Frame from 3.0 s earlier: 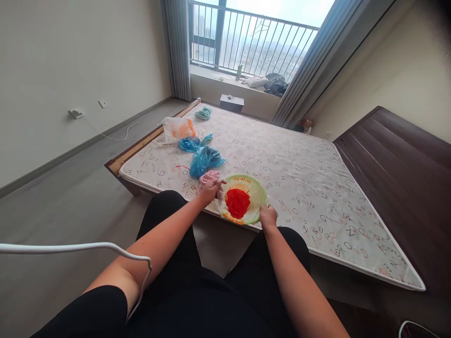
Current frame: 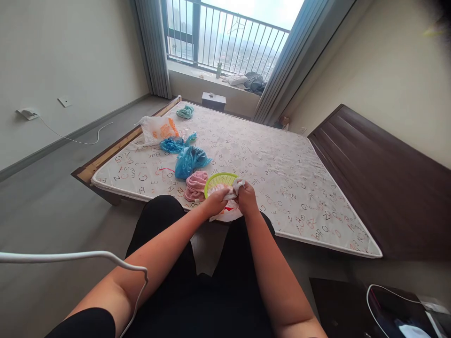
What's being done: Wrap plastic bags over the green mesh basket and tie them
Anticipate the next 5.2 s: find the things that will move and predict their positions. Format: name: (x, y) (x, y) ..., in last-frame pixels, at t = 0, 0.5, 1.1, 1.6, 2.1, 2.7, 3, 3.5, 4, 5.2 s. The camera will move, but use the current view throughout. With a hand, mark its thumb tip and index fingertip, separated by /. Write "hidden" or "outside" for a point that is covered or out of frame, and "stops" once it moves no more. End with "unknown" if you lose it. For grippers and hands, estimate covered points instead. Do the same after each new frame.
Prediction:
white plastic bag with orange print: (228, 206) (232, 205) (229, 207) (230, 206) (222, 202) (225, 203) (228, 204) (232, 201) (229, 196) (226, 185)
left hand: (227, 200)/(234, 195) (231, 197)/(234, 196) (236, 202)/(233, 204) (234, 202)/(233, 203) (229, 190)/(225, 195) (224, 199)/(228, 198) (229, 200)/(233, 198) (227, 198)/(230, 202) (219, 196)/(218, 199) (222, 192)/(219, 185)

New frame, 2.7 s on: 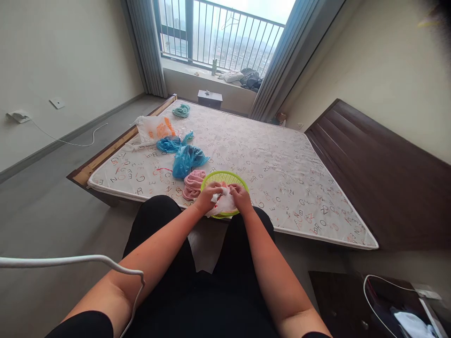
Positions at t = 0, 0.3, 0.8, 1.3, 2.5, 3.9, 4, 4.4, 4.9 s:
white plastic bag with orange print: (223, 201) (226, 202) (230, 199) (227, 194) (223, 183) (155, 159) stops
left hand: (221, 197)/(226, 196) (227, 197)/(231, 196) (225, 196)/(228, 200) (216, 194)/(215, 197) (220, 190)/(216, 184) (168, 172)/(155, 166) unknown
right hand: (230, 187)/(227, 189) (226, 191)/(223, 191) (243, 183)/(244, 187) (262, 184)/(262, 187) (230, 200)/(230, 189) unknown

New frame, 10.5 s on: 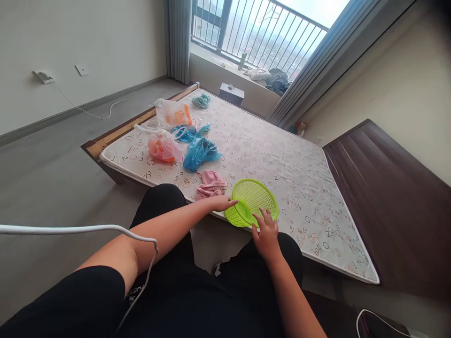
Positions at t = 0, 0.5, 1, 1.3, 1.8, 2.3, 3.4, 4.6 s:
blue plastic bag with red drawstring: (199, 153) (203, 151) (206, 150) (216, 152) (211, 213) (213, 221) (211, 221) (209, 223)
right hand: (255, 224)/(252, 215) (293, 261)/(292, 253) (294, 257)/(292, 249) (282, 247)/(278, 242) (212, 207)/(216, 200) (225, 206)/(227, 205) (223, 210)/(223, 201) (221, 213)/(223, 213)

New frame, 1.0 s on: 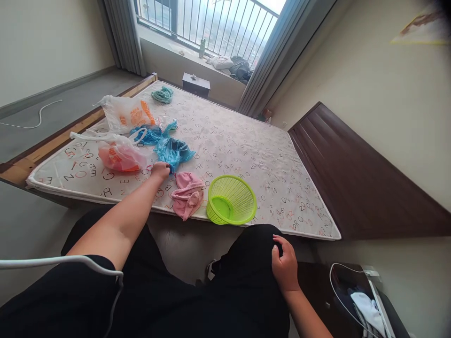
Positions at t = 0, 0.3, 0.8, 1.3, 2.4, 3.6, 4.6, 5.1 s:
blue plastic bag with red drawstring: (173, 153) (183, 155) (187, 225) (191, 234) (189, 234) (189, 236) (185, 242) (187, 239)
left hand: (176, 161)/(175, 161) (173, 148)/(174, 145) (194, 221)/(193, 205) (191, 216)/(193, 209) (197, 212)/(194, 208) (190, 220)/(191, 218) (195, 217)/(191, 223) (194, 218)/(189, 224)
right hand: (275, 246)/(273, 239) (264, 240)/(260, 236) (186, 220)/(192, 208) (201, 214)/(204, 212) (200, 219)/(198, 209) (200, 220)/(202, 220) (198, 216)/(197, 214) (197, 215)/(196, 217)

